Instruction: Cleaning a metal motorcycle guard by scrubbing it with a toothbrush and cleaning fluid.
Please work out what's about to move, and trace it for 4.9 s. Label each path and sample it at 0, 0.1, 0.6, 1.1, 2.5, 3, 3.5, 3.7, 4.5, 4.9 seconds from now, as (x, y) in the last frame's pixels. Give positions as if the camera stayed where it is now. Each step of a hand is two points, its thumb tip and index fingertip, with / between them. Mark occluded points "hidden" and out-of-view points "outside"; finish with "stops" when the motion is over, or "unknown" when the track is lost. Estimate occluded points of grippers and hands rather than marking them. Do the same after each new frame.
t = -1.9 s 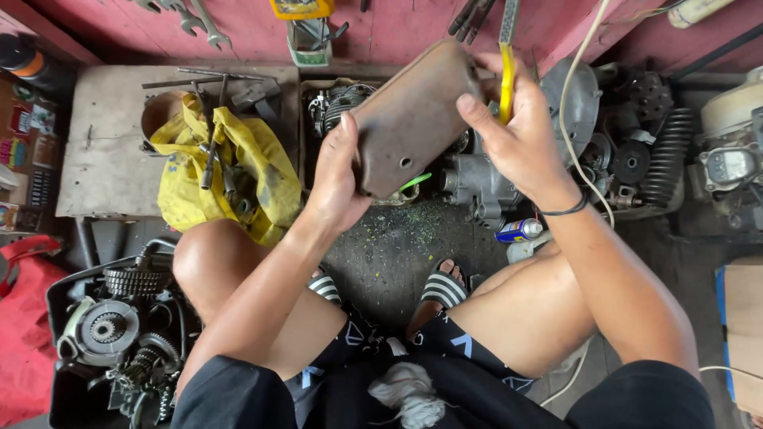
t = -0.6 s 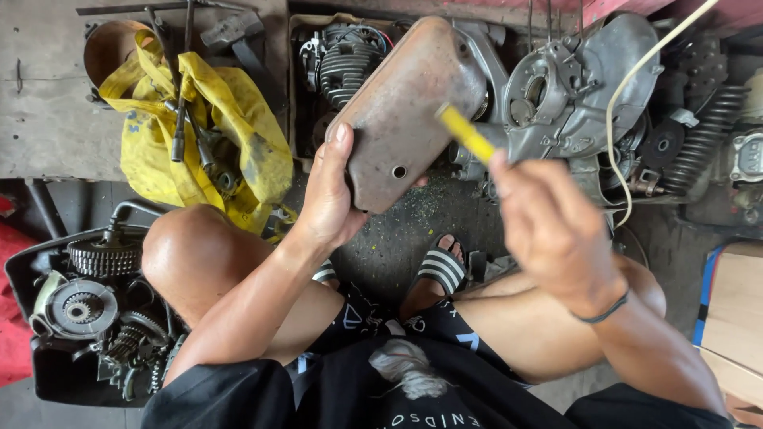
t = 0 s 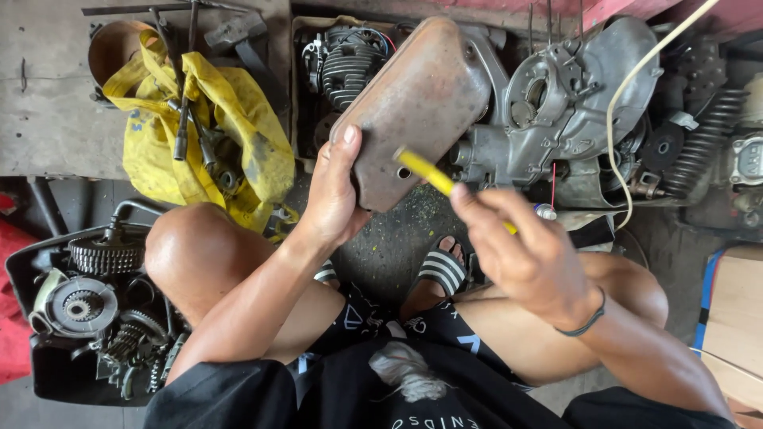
rusty metal motorcycle guard: (411, 112) (415, 110) (424, 119) (424, 110) (433, 132) (454, 167) (464, 172) (464, 169) (456, 164) (438, 138)
yellow-handled wire brush: (451, 187) (469, 159) (457, 172) (459, 176) (508, 139) (525, 158) (528, 169) (557, 149) (550, 139) (488, 154)
left hand: (351, 130)/(387, 111) (356, 131)/(393, 108) (397, 172)/(401, 135) (409, 181)/(399, 192) (413, 205)/(408, 200) (415, 225)/(404, 220) (422, 232)/(422, 222) (424, 230)/(422, 223) (423, 224)/(418, 214) (424, 201)/(402, 213)
right hand: (478, 213)/(459, 187) (500, 196)/(484, 168) (488, 205)/(469, 178) (490, 211)/(471, 180) (548, 160)/(529, 149) (516, 158)/(532, 172) (487, 174)/(532, 183) (510, 149)/(564, 164) (504, 137)/(558, 151) (488, 166)/(504, 170)

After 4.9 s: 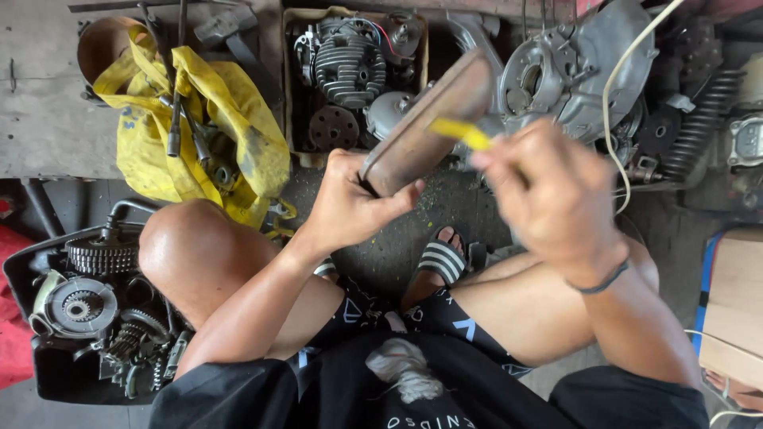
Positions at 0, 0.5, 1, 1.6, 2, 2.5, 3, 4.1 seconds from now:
rusty metal motorcycle guard: (428, 125) (423, 118) (424, 115) (422, 112) (418, 115) (419, 108) (420, 112) (424, 113)
yellow-handled wire brush: (479, 139) (466, 153) (470, 140) (449, 164) (493, 114) (474, 127) (477, 129) (455, 160)
left hand: (416, 189)/(394, 202) (414, 186)/(397, 201) (408, 179)/(399, 190) (406, 176)/(398, 184) (403, 176)/(402, 172) (414, 176)/(397, 193) (414, 180)/(397, 192) (414, 189)/(414, 180)
right hand: (479, 152)/(495, 155) (476, 167)/(479, 171) (477, 157)/(479, 163) (454, 178)/(465, 169) (496, 124)/(518, 134) (480, 140)/(496, 136) (482, 139)/(496, 147) (461, 166)/(471, 169)

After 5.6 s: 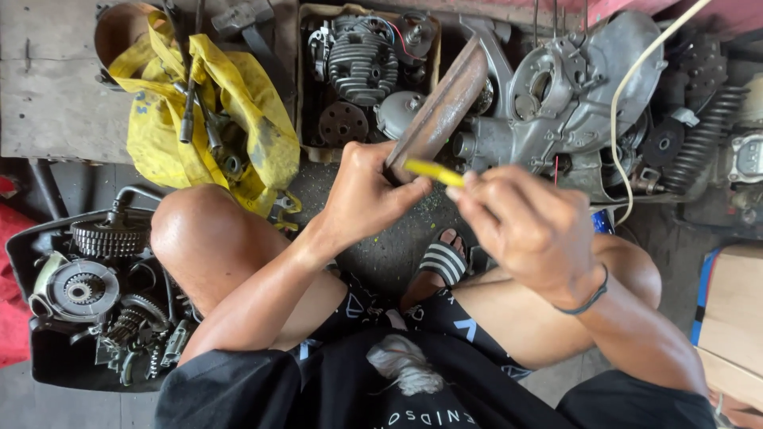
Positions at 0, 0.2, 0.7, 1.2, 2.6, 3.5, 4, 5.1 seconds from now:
rusty metal motorcycle guard: (439, 110) (435, 114) (431, 127) (429, 122) (438, 127) (450, 117) (448, 117) (440, 109)
yellow-handled wire brush: (453, 179) (461, 162) (457, 160) (449, 171) (464, 170) (523, 119) (495, 143) (490, 142)
left hand: (427, 182)/(425, 179) (427, 175)/(422, 174) (416, 189)/(437, 119) (414, 186)/(434, 121) (425, 185)/(442, 129) (424, 191)/(434, 134) (423, 193)/(440, 132) (420, 187)/(432, 127)
right hand: (461, 184)/(477, 187) (472, 168)/(486, 171) (466, 169)/(482, 168) (462, 182)/(475, 178) (460, 180)/(479, 182) (521, 125)/(543, 132) (494, 155)/(517, 162) (495, 149)/(516, 157)

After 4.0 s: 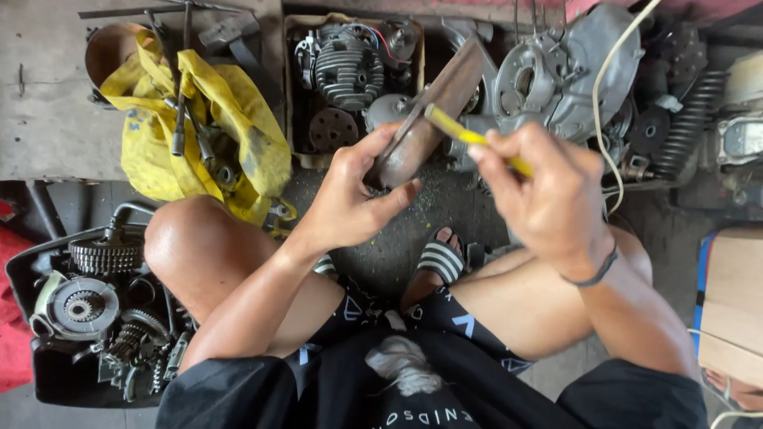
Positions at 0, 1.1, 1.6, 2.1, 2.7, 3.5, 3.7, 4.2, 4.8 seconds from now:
rusty metal motorcycle guard: (429, 117) (421, 109) (429, 89) (445, 95) (422, 144) (421, 136) (402, 115) (348, 114) (347, 118)
yellow-handled wire brush: (476, 139) (473, 139) (525, 89) (521, 105) (502, 128) (403, 143) (489, 107) (441, 152) (427, 152)
left hand: (410, 191)/(422, 131) (407, 186)/(414, 127) (405, 191)/(444, 159) (426, 186)/(465, 149) (357, 117)/(428, 124) (365, 113)/(405, 89) (338, 95)/(405, 105) (279, 84)/(292, 45) (264, 88)/(311, 65)
right hand: (475, 150)/(497, 156) (476, 145)/(496, 151) (528, 99)/(532, 98) (483, 118)/(490, 92) (465, 146)/(467, 107) (438, 180)/(410, 143) (501, 130)/(482, 85) (454, 152)/(449, 148) (436, 140)/(440, 144)

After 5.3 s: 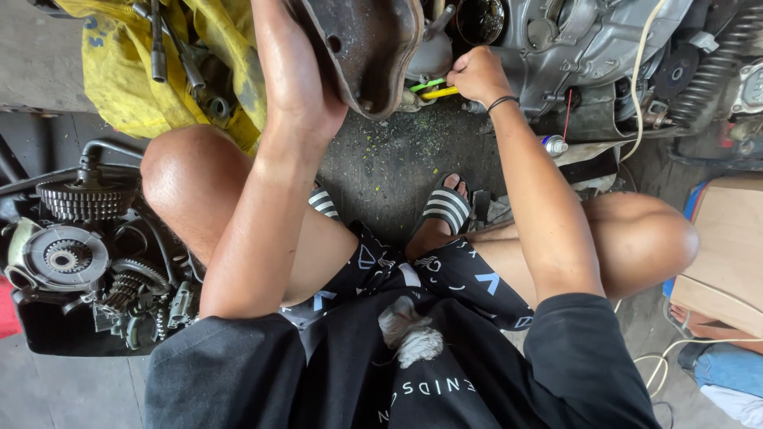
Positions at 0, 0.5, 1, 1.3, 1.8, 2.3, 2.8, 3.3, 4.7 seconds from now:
rusty metal motorcycle guard: (361, 38) (360, 35) (352, 12) (379, 4) (389, 28) (392, 20) (339, 12) (349, 37) (420, 52)
yellow-handled wire brush: (444, 92) (442, 142) stops
green and white toothbrush: (428, 83) (486, 61) outside (459, 55) (410, 47) (413, 131) (416, 141) (416, 113) (491, 59)
left hand: outside outside outside outside outside (291, 18)/outside (242, 48)/outside (250, 95)/(322, 12) outside
right hand: (451, 79)/(452, 75) (525, 48)/(517, 47) (676, 20)/outside (537, 98)/(513, 48) (454, 110)/(425, 38) (444, 197)/(418, 137) (458, 194)/(424, 140) (457, 139)/(427, 111) (512, 61)/(495, 69)

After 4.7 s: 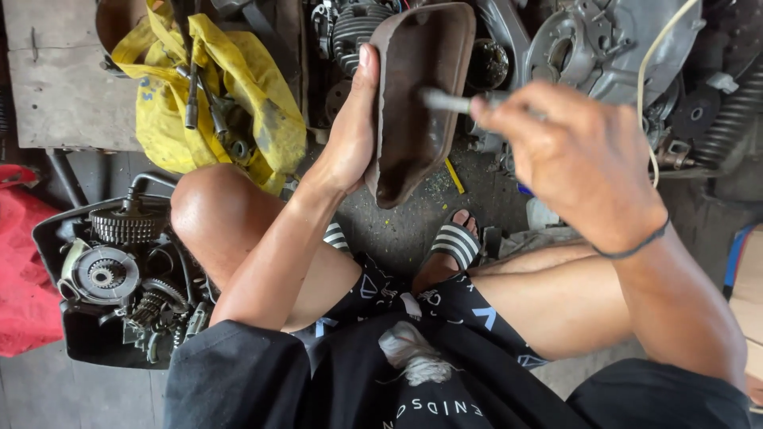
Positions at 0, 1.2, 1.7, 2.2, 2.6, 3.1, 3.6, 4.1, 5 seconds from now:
rusty metal motorcycle guard: (420, 100) (433, 102) (435, 94) (391, 72) (383, 73) (412, 88) (414, 93) (417, 102) (419, 117)
green and white toothbrush: (479, 106) (472, 122) (475, 128) (440, 167) (457, 101) (482, 39) (478, 102) (489, 89) (517, 52)
left hand: (365, 59)/(405, 38) (380, 66)/(438, 59) (371, 68)/(404, 50) (308, 73)/(379, 39) (300, 48)/(363, 2) (350, 57)/(422, 51) (365, 55)/(409, 51) (373, 58)/(419, 69) (373, 62)/(432, 78)
right hand: (500, 107)/(486, 114) (463, 131)/(451, 131) (467, 127)/(456, 143) (466, 159)/(450, 158) (474, 77)/(498, 107) (507, 31)/(525, 54) (502, 92)/(509, 104) (512, 83)/(514, 95) (542, 25)/(541, 43)

